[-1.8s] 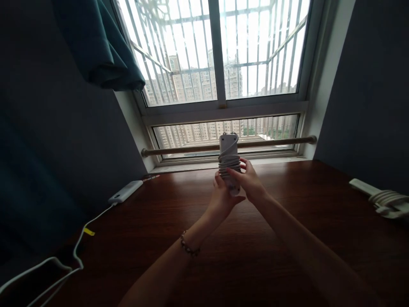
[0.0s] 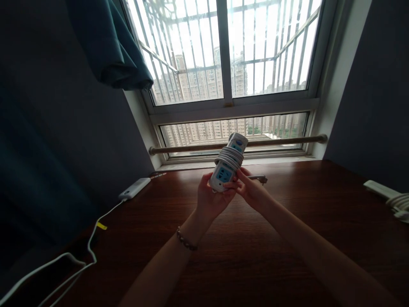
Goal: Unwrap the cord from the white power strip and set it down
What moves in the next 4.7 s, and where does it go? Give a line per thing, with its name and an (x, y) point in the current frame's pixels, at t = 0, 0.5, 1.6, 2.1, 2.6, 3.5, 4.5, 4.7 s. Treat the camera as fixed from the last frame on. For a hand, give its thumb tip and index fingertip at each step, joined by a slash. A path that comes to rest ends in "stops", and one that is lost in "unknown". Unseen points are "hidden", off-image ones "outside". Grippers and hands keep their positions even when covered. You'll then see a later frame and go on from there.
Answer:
white power strip with blue sockets and cord: (229, 162) (235, 161) (229, 166) (228, 168) (226, 171) (229, 186) (227, 192) (228, 195)
left hand: (217, 171)/(231, 169) (229, 174)/(235, 174) unknown
right hand: (239, 170)/(236, 169) (239, 170)/(238, 161) (238, 174)/(243, 163) (240, 178)/(233, 169) (237, 176)/(229, 163) (240, 180)/(255, 145) (238, 181)/(243, 157) (238, 180)/(243, 157)

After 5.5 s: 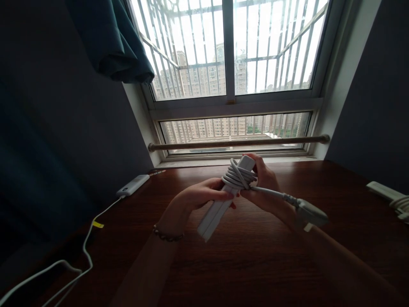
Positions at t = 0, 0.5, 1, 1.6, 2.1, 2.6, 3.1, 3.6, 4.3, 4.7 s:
white power strip with blue sockets and cord: (228, 194) (228, 198) (228, 195) (225, 206) (219, 202) (224, 210) (221, 204) (223, 200) (220, 207) (221, 214)
left hand: (234, 197)/(239, 195) (242, 193)/(242, 196) (243, 195)/(243, 193) (244, 193)/(242, 199) (243, 193)/(239, 191) (246, 200)/(243, 199) (246, 195)/(247, 187) (243, 188)/(243, 179) (238, 197)/(239, 189) (243, 200)/(245, 196)
right hand: (242, 188)/(245, 156) (246, 183)/(243, 163) (244, 186)/(242, 154) (244, 184)/(239, 164) (240, 186)/(239, 161) (246, 187)/(238, 168) (244, 189)/(239, 159) (244, 184)/(244, 155) (247, 185)/(244, 151) (249, 187)/(244, 158)

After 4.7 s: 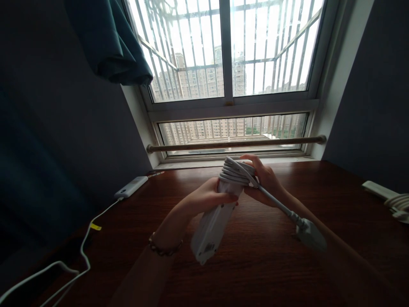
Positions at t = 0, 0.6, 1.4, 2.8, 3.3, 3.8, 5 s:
white power strip with blue sockets and cord: (218, 214) (216, 214) (217, 224) (225, 234) (219, 209) (216, 214) (225, 209)
left hand: (240, 200)/(242, 196) (240, 191)/(241, 190) (239, 192)/(243, 195) (223, 180)/(223, 171) (229, 168)/(232, 185) (240, 190)/(240, 180) (234, 204)/(241, 182)
right hand: (246, 187)/(241, 159) (248, 190)/(237, 159) (248, 191)/(241, 166) (241, 203)/(230, 186) (247, 183)/(238, 166) (249, 186)/(236, 167) (255, 170)/(254, 166)

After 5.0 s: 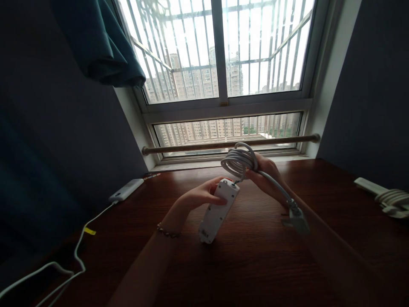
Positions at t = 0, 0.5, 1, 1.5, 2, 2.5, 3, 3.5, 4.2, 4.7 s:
white power strip with blue sockets and cord: (218, 210) (223, 208) (219, 207) (222, 208) (222, 208) (221, 207) (225, 205) (225, 206) (235, 204) (228, 208)
left hand: (227, 205)/(235, 183) (233, 179)/(230, 152) (226, 160)/(220, 163) (226, 163)/(220, 164) (229, 164)/(225, 167) (235, 167)/(228, 163) (245, 172)/(236, 165) unknown
right hand: (247, 170)/(246, 167) (240, 179)/(234, 171) (246, 169)/(240, 159) (275, 137)/(276, 138) (247, 174)/(241, 170) (239, 180)/(248, 183) (243, 172)/(248, 178) (241, 174)/(244, 179) (266, 158)/(260, 158) (240, 168)/(236, 164)

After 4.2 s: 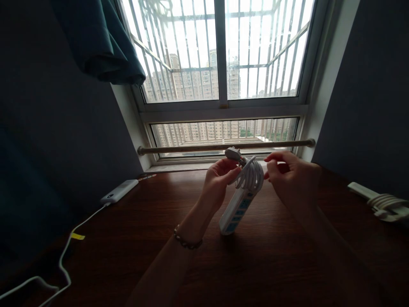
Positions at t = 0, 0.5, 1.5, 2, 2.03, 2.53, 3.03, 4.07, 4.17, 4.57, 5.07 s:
white power strip with blue sockets and cord: (238, 207) (230, 212) (222, 216) (201, 200) (199, 200) (183, 174) (176, 187) (211, 186) (212, 187) (206, 185) (206, 184)
left hand: (242, 169)/(240, 163) (247, 176)/(245, 178) (247, 205)/(243, 196) (222, 204)/(223, 193) (221, 204)/(222, 193) (209, 173)/(200, 158) (204, 187)/(205, 169) (232, 190)/(231, 180) (233, 191)/(232, 181) (228, 186)/(225, 178) (227, 188)/(222, 173)
right hand: (269, 162)/(263, 161) (243, 171)/(239, 167) (270, 149)/(262, 152) (294, 142)/(288, 145) (293, 141)/(287, 145) (265, 174)/(257, 178) (252, 166)/(257, 165) (271, 174)/(273, 172) (273, 177)/(277, 174) (271, 178)/(273, 176) (268, 177)/(270, 174)

